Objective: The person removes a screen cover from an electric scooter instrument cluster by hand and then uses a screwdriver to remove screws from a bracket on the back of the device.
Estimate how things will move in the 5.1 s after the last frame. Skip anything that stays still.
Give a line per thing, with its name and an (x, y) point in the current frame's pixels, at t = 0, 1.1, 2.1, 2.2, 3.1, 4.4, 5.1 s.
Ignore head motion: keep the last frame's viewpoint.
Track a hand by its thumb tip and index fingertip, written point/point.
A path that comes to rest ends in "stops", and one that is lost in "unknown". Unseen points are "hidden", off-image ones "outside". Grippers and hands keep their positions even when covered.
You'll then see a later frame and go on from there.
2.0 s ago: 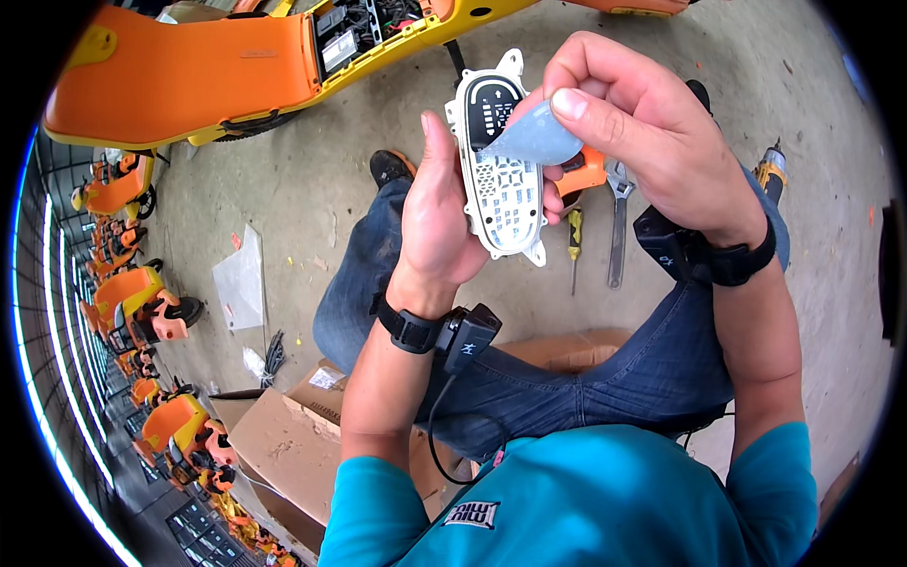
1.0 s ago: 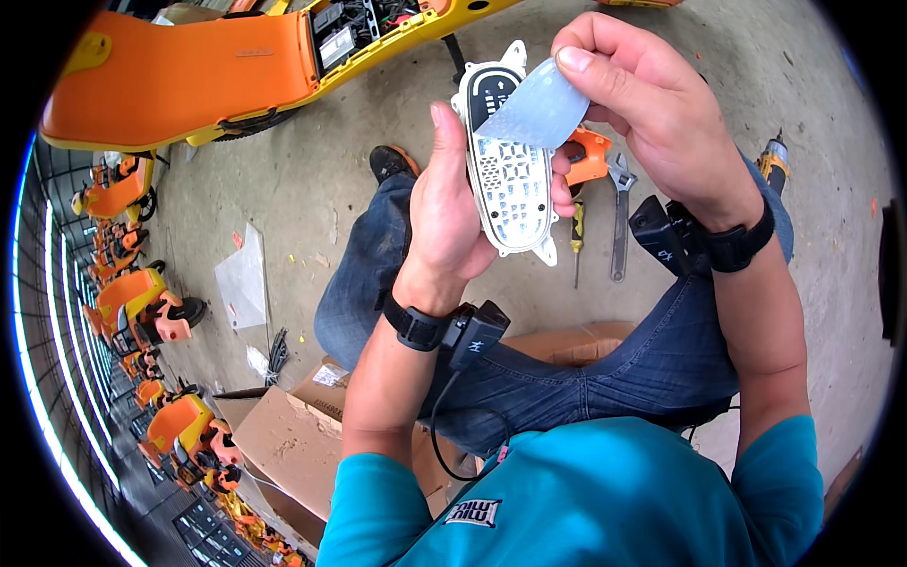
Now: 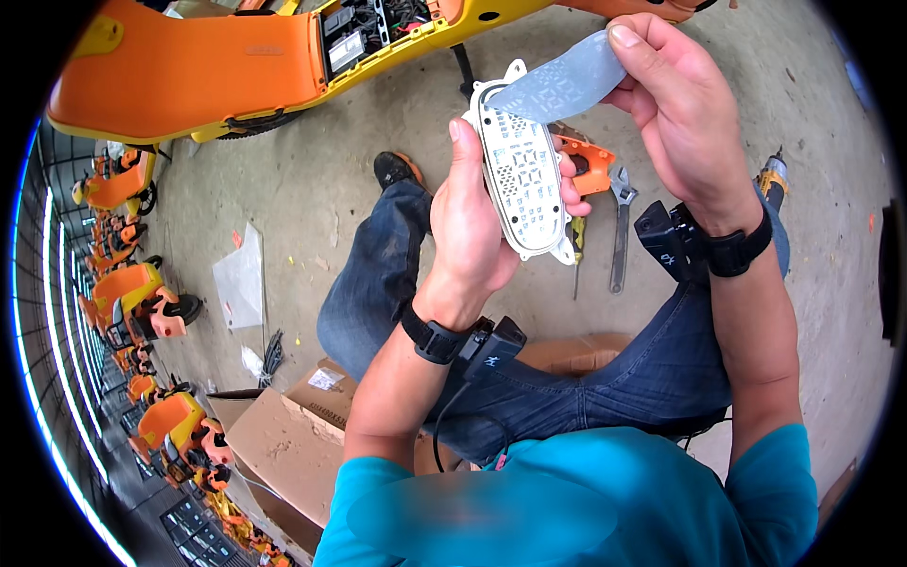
white oval instrument cluster: (520, 169) (466, 156) (422, 160) stops
gray oval screen cover film: (563, 81) (614, 27) (594, 47) (594, 47) (592, 50) stops
left hand: (448, 123)/(551, 135) (372, 131)/(508, 114) (325, 157)/(441, 85) (324, 157)/(440, 85) (317, 161)/(402, 73) (319, 154)/(401, 66) (323, 153)/(400, 67)
right hand: (631, 34)/(597, 42) (698, 2)/(667, 2) (671, 13)/(652, 18) (671, 13)/(651, 18) (668, 13)/(645, 18) (667, 13)/(640, 14) unknown

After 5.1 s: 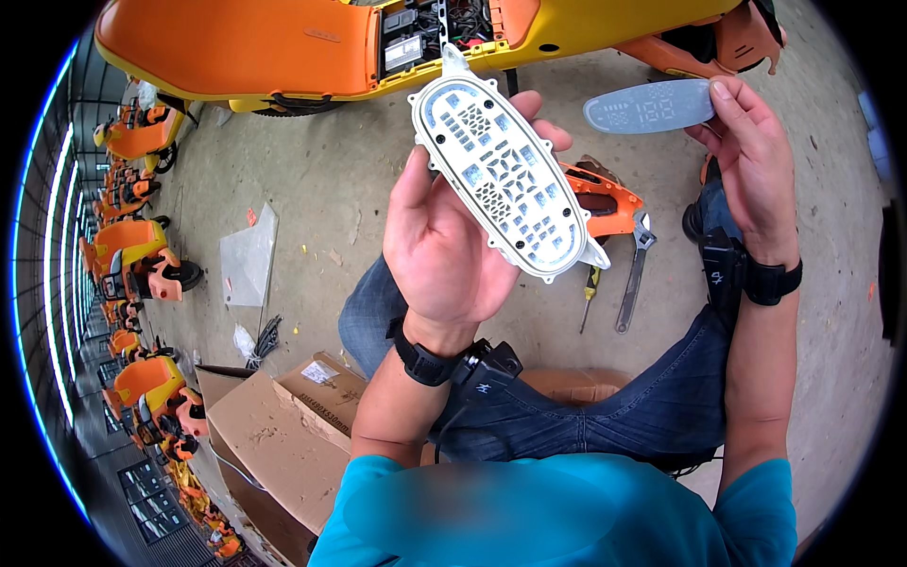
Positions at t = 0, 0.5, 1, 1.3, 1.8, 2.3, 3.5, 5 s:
white oval instrument cluster: (502, 177) (501, 177) (509, 176) (504, 181) (479, 163) (441, 142) (393, 127) (409, 139)
gray oval screen cover film: (649, 107) (649, 107) (646, 108) (649, 109) (663, 80) hidden (594, 206) (564, 208)
left hand: (407, 148)/(499, 86) (410, 150)/(503, 89) (416, 157)/(500, 94) (393, 158)/(456, 96) (389, 152)/(433, 93) (360, 136)/(400, 79) (323, 138)/(338, 85) (313, 132)/(343, 70)

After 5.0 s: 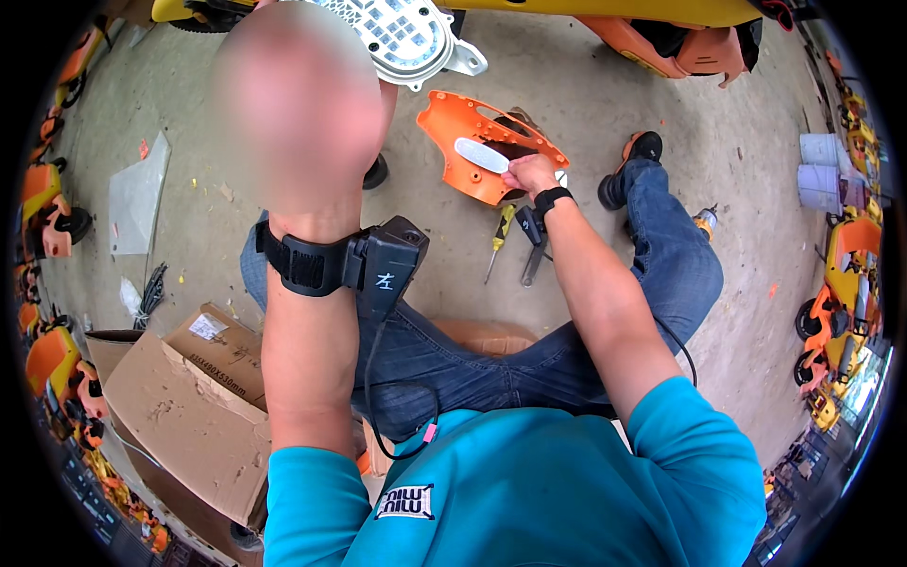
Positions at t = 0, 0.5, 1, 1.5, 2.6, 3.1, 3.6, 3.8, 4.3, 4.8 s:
white oval instrument cluster: (393, 26) (393, 28) (420, 33) (463, 60) (425, 44) (378, 32) (272, 47) (228, 62) (200, 104) (201, 112)
gray oval screen cover film: (482, 156) (481, 154) (488, 154) (488, 154) (483, 154) (481, 157) (472, 107) outside outside outside
left hand: outside outside (333, 10)/outside (393, 8)/outside outside (290, 10)/outside (201, 45)/outside (164, 78)/outside (151, 132)/(216, 46) (150, 140)/(215, 57)
right hand: (510, 163)/(507, 165) (511, 162)/(505, 167) (556, 99)/(537, 102) (619, 114)/(609, 106) (518, 169)/(518, 166) (508, 170)/(509, 170) (508, 120)/(508, 121) (460, 17)/(462, 20) outside outside

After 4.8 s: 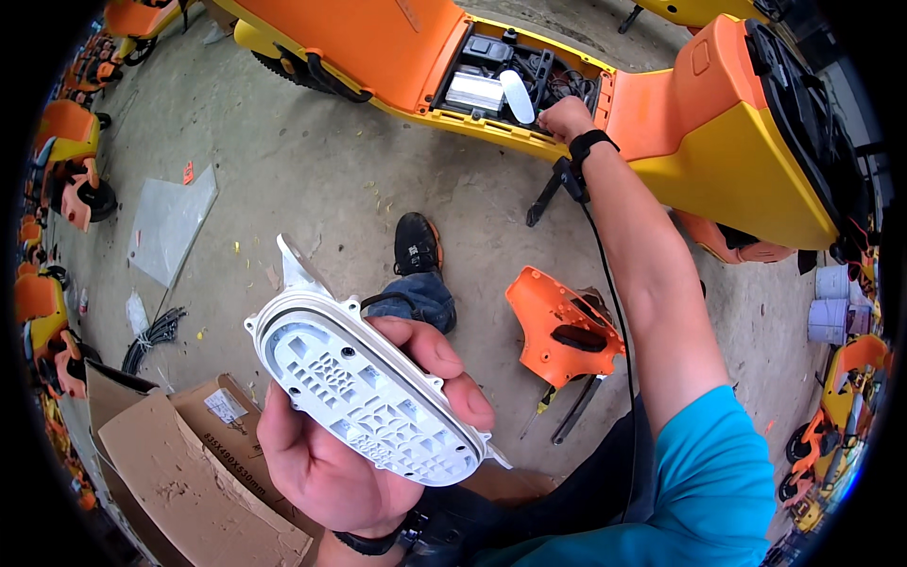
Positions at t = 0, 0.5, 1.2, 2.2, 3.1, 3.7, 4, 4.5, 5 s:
white oval instrument cluster: (368, 394) (396, 381) (607, 376) (662, 358) (632, 376) (636, 376) (637, 375) (627, 374) (635, 374)
yellow and black screwdriver: (544, 404) (544, 404) (545, 404) (800, 389) (799, 425) (802, 431) (801, 435) (802, 440) (796, 435)
left hand: (261, 373)/(382, 297) (308, 372)/(419, 286) (591, 354)/(659, 325) (649, 328)/(696, 308) (621, 354)/(655, 321) (629, 360)/(655, 318) (638, 370)/(648, 315) (633, 372)/(636, 312) (644, 372)/(642, 327)
right hand: (543, 117)/(547, 125) (620, 147)/(614, 147) (543, 377)/(558, 375) (810, 366)/(809, 336) (798, 401)/(800, 361) (796, 402)/(800, 365) (793, 400)/(790, 372) (778, 399)/(778, 374) (768, 382)/(760, 369)

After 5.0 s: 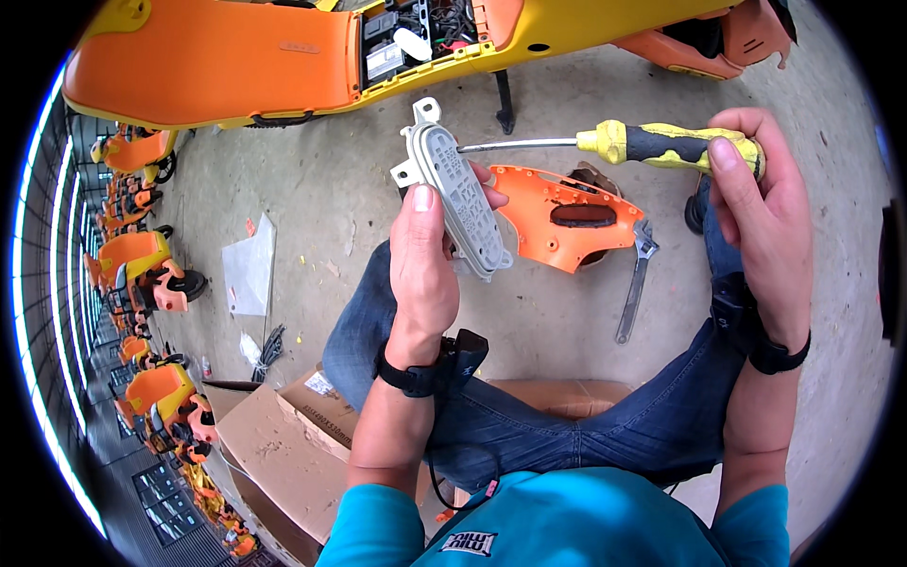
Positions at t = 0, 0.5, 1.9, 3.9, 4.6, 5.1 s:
white oval instrument cluster: (456, 198) (466, 210) (467, 218) stops
yellow and black screwdriver: (618, 142) (627, 149) (634, 156) (621, 164) stops
left hand: (410, 187)/(467, 155) (446, 209)/(484, 187) (450, 218)/(469, 167) stops
right hand: (710, 141)/(707, 137) (724, 130)/(716, 146) (733, 137)/(711, 117) (724, 122)/(700, 148) (717, 143)/(699, 143) (721, 132)/(698, 152)

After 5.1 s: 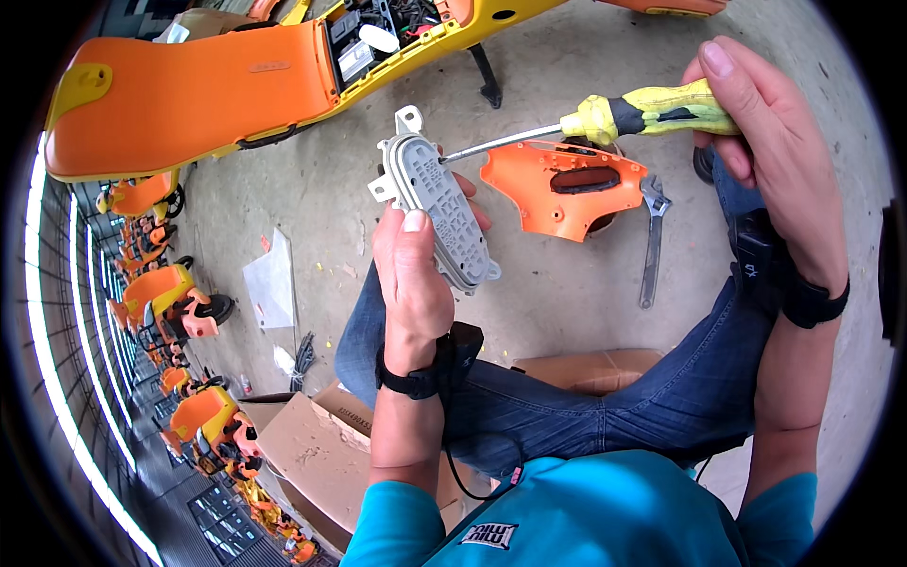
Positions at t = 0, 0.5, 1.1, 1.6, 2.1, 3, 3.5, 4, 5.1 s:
white oval instrument cluster: (438, 210) (438, 209) (437, 211) (443, 209) (440, 210) (451, 210) (452, 210) (471, 208) (476, 285)
yellow and black screwdriver: (598, 119) (599, 118) hidden hidden hidden hidden hidden hidden (595, 198)
left hand: (417, 212)/(437, 154) (419, 211)/(438, 154) (408, 207)/(438, 153) (413, 208)/(446, 149) (408, 207)/(443, 150) (419, 206)/(455, 153) (424, 211)/(461, 158) (445, 203)/(482, 164) (452, 274)/(491, 255)

